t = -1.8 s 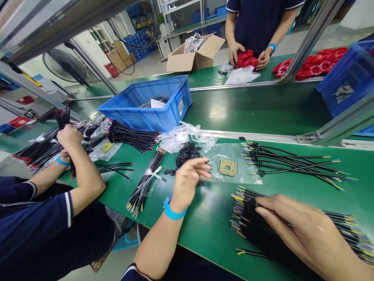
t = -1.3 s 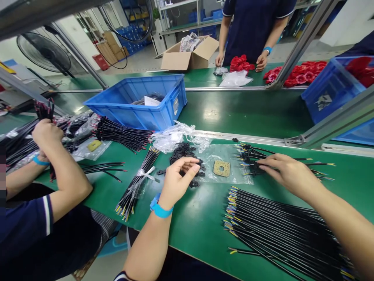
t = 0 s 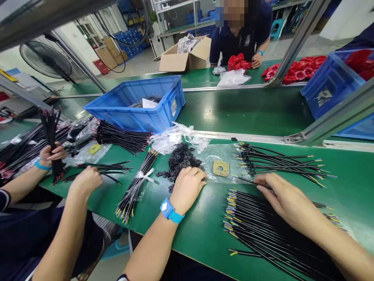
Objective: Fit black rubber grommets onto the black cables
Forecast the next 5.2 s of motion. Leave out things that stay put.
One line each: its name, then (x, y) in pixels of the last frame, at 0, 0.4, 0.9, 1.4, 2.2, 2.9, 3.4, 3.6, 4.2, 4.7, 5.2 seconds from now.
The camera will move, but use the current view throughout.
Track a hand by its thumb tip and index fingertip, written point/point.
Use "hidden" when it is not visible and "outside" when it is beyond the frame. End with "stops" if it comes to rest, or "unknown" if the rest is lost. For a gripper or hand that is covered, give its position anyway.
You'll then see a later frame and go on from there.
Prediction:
black cable with colored wire ends: (283, 192) (279, 188) (285, 192) (270, 205) (277, 210) (287, 211) (285, 217) (286, 217) (278, 222) (285, 219) (304, 169)
black rubber grommet: hidden hidden (213, 195) (210, 173) (216, 179) (227, 196) (233, 206) (234, 206) (235, 212) (239, 209) (253, 167)
left hand: (204, 182)/(206, 180) (214, 191)/(218, 189) (212, 194)/(218, 194) (207, 173)/(209, 171) (217, 183)/(212, 184) (233, 208)/(221, 189) (240, 225)/(232, 199) (242, 226)/(233, 199) (248, 229)/(241, 197) (217, 217)/(196, 165) (209, 192)/(197, 163)
right hand: (258, 185)/(255, 184) (250, 182)/(239, 180) (256, 181)/(242, 178) (259, 205)/(241, 184) (254, 204)/(233, 190) (261, 207)/(245, 199) (249, 211)/(241, 212) (249, 209)/(241, 216) (239, 213)/(239, 229) (250, 211)/(240, 210) (283, 169)/(275, 164)

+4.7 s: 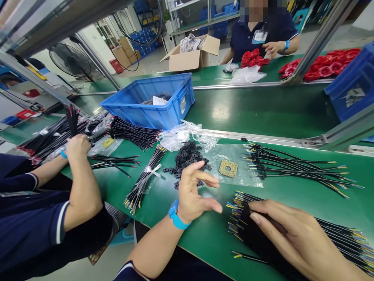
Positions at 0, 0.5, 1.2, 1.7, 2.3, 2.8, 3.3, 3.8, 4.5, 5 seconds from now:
black cable with colored wire ends: (298, 227) (323, 176) (305, 168) (301, 168) (297, 167) (299, 167) (300, 167) (299, 174) stops
black rubber grommet: (246, 211) (264, 169) (262, 165) (262, 167) (262, 168) (262, 167) (262, 169) stops
left hand: (222, 217)/(203, 163) (215, 191)/(204, 160) (224, 194)/(212, 160) (230, 195)/(222, 162) (231, 200)/(222, 164) (231, 200)/(223, 165) (225, 186)/(218, 167) (218, 175)/(217, 167) stops
right hand: (258, 215)/(247, 212) (299, 173)/(290, 168) (291, 167)/(284, 166) (278, 162)/(273, 155) (275, 163)/(271, 162) (278, 162)/(273, 162) (276, 169)/(271, 168) (267, 174)/(263, 174) stops

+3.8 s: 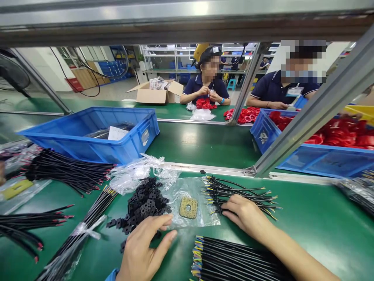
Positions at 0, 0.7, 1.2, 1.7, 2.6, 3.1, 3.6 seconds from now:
black cable with colored wire ends: hidden hidden hidden hidden (246, 236) (225, 227) (228, 222)
left hand: (172, 229)/(172, 218) (173, 229)/(173, 217) (172, 228)/(172, 217) (159, 216)/(162, 202) (154, 217)/(158, 217) (160, 220)/(161, 211) (170, 213)/(172, 211)
right hand: (224, 210)/(221, 211) (223, 208)/(222, 208) (222, 209)/(220, 208) (224, 253)/(218, 248) (227, 238)/(216, 236) (211, 225)/(201, 217) (214, 223)/(207, 216)

